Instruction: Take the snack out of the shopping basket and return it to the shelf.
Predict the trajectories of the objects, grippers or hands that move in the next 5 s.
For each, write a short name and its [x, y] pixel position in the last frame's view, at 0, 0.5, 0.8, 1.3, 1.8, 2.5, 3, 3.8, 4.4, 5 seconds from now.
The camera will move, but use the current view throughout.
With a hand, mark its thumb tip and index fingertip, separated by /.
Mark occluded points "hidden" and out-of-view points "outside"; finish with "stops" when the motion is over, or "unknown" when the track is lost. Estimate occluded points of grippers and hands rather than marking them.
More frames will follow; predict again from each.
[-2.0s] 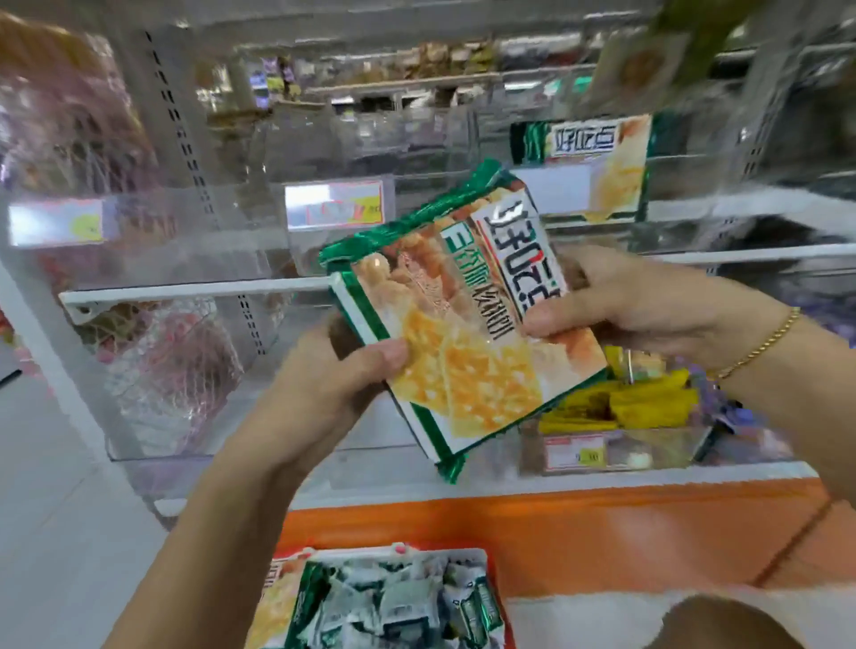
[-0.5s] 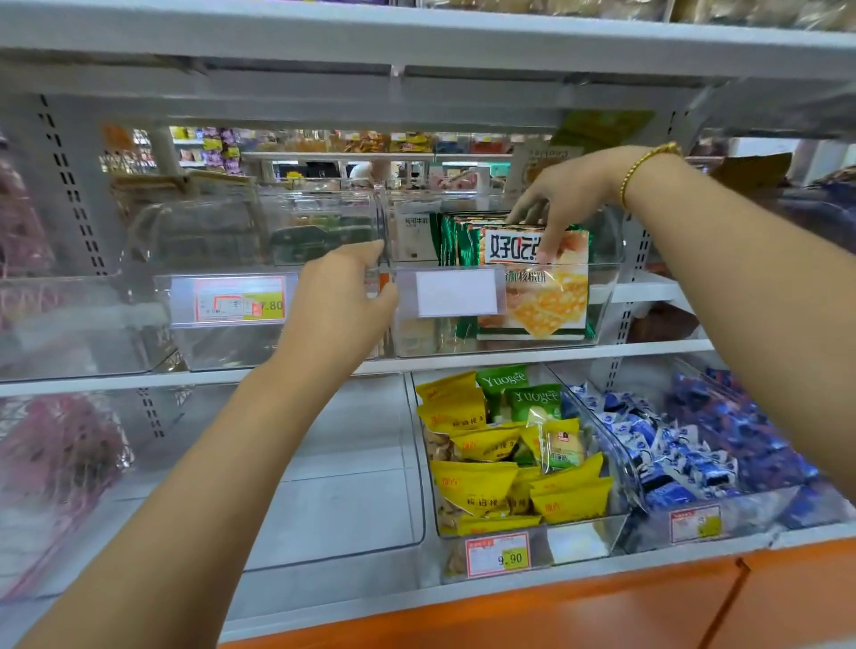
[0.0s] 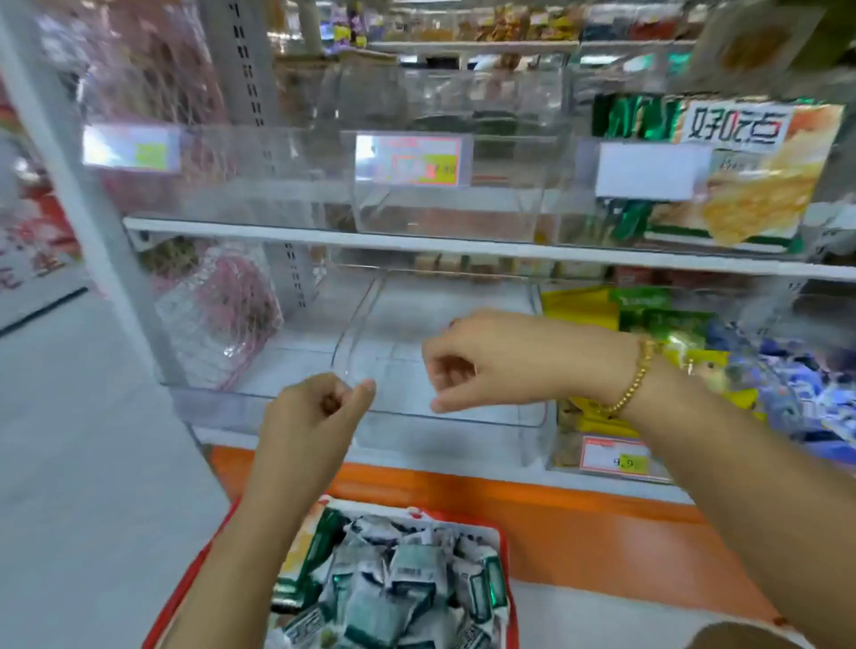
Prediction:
green cracker packs: [305, 551] [252, 553] [249, 550] [230, 544] [249, 517] [228, 555] [197, 509] [236, 142] outside [438, 118]
left hand: [371, 381]/[345, 425] [240, 616]/[244, 618] [226, 620]/[230, 608] [246, 580]/[248, 575] [266, 565]/[260, 585] [222, 612]/[229, 621] [139, 539]/[203, 546] [265, 234]/[277, 191] [386, 151]/[390, 132] [385, 155]/[396, 138]
right hand: [426, 404]/[447, 390] [315, 546]/[302, 502] [281, 594]/[282, 512] [258, 558]/[263, 515] [267, 517]/[275, 505] [241, 555]/[228, 510] [220, 498]/[205, 461] [396, 211]/[351, 150] [456, 24]/outside [459, 110]/[461, 69]

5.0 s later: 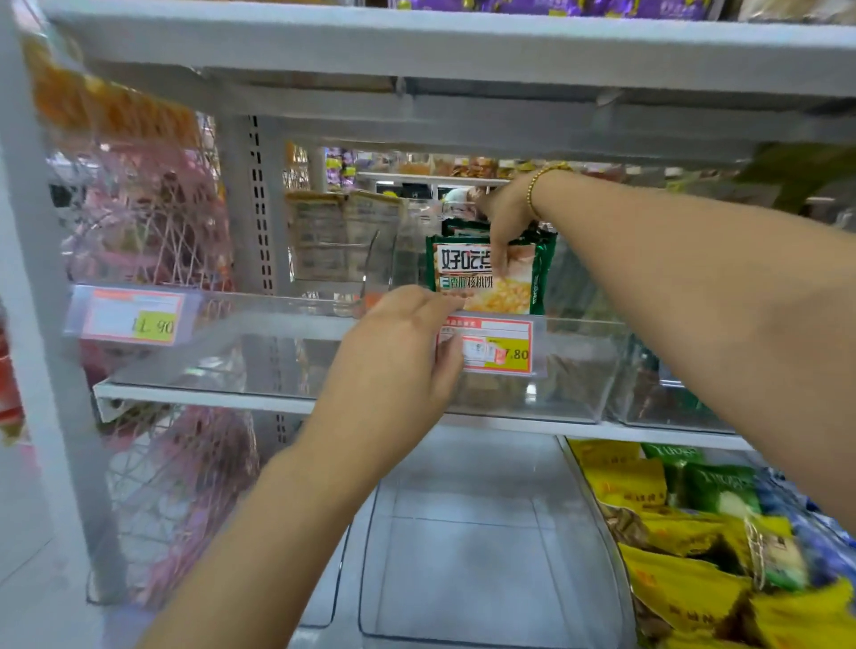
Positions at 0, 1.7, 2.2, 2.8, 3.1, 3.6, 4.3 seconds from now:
left hand: [455, 335]/[456, 308] outside outside outside outside outside outside
right hand: [493, 261]/[488, 222] outside outside outside outside outside outside

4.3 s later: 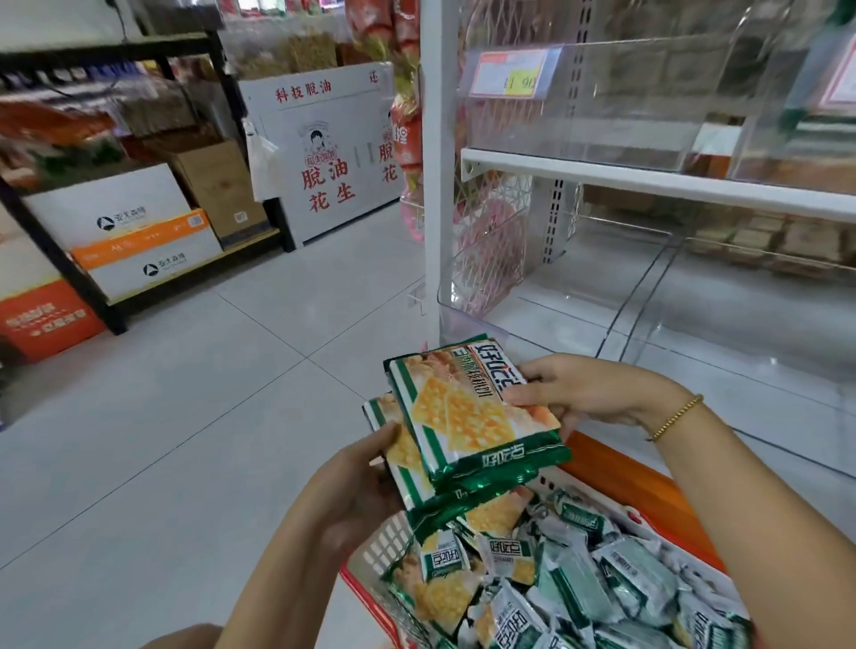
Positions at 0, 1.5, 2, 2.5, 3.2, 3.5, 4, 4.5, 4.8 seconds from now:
green cracker packs: [471, 418] outside outside outside outside stops
left hand: [400, 431]/[424, 443] outside [761, 44]/outside [753, 54]/outside [507, 351]/[488, 379] [448, 500]/[444, 514] [464, 546]/[454, 558] [454, 486]/[462, 505] [475, 500]/[474, 507]
right hand: [499, 399]/[496, 405] outside outside outside [592, 377]/[601, 356] [510, 489]/[504, 464] [522, 528]/[546, 545] [538, 531]/[525, 539] [531, 523]/[523, 527]

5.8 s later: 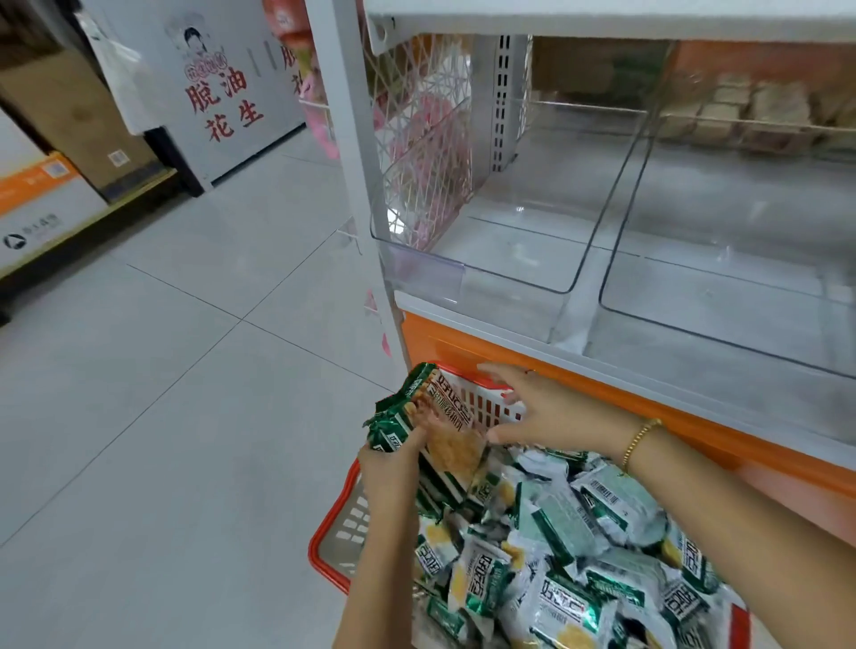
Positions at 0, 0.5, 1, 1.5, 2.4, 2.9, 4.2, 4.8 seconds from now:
green cracker packs: [435, 435] [479, 424] [523, 380] [496, 401] outside hidden outside outside
left hand: [434, 422]/[398, 439] [415, 409]/[448, 411] [443, 457]/[433, 425] [428, 408]/[465, 395] [597, 42]/outside outside [417, 402]/[412, 407] [349, 534]/[335, 506]
right hand: [481, 436]/[473, 360] [518, 414]/[525, 419] [638, 374]/[579, 367] [552, 389]/[526, 378] unknown

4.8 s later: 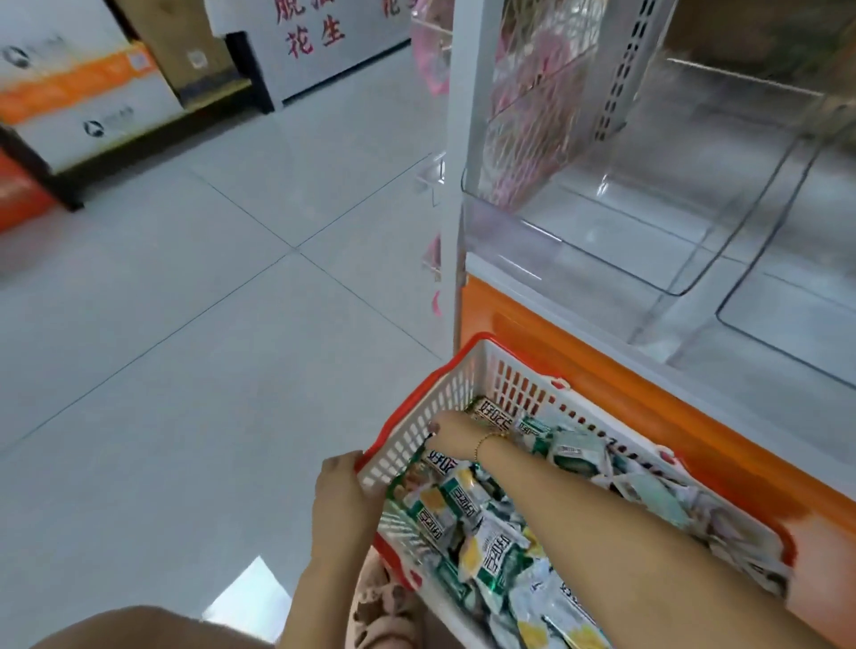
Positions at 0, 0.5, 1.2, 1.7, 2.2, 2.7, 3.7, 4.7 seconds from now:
green cracker packs: [431, 471] [425, 484] [379, 421] [313, 401] [313, 403] [329, 392] [549, 430] [818, 294]
left hand: [378, 483]/[368, 454] [371, 481]/[366, 451] [352, 432]/[342, 420] [294, 409]/[284, 411] [296, 404]/[285, 409] [314, 394]/[299, 397] [495, 459]/[466, 427] outside/[819, 299]
right hand: [431, 443]/[435, 448] [419, 484]/[434, 442] [425, 382]/[411, 380] [426, 468]/[432, 446] [429, 470]/[432, 456] [432, 474]/[430, 442] [599, 381]/[577, 372] unknown

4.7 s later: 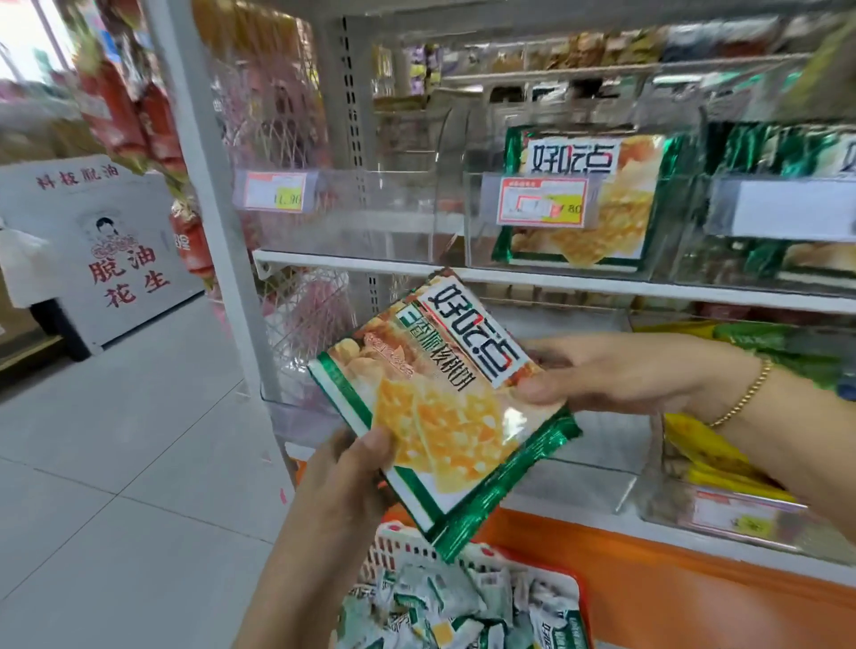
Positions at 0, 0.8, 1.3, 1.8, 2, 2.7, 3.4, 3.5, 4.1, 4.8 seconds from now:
green cracker packs: [444, 408] [372, 45] [415, 118] [445, 171] [441, 177] [441, 177] hidden hidden hidden hidden
green cracker pack: hidden hidden hidden hidden hidden hidden [327, 618] [326, 619] [318, 625] [152, 617]
left hand: [390, 448]/[398, 421] [348, 169]/[332, 141] [362, 176]/[369, 165] [363, 177]/[373, 164] [353, 176]/[354, 160] [232, 617]/[232, 569] outside/[233, 647] outside/[233, 645] outside/[243, 620] [128, 634]/[136, 628]
right hand: [512, 415]/[467, 379] [399, 79]/outside unknown

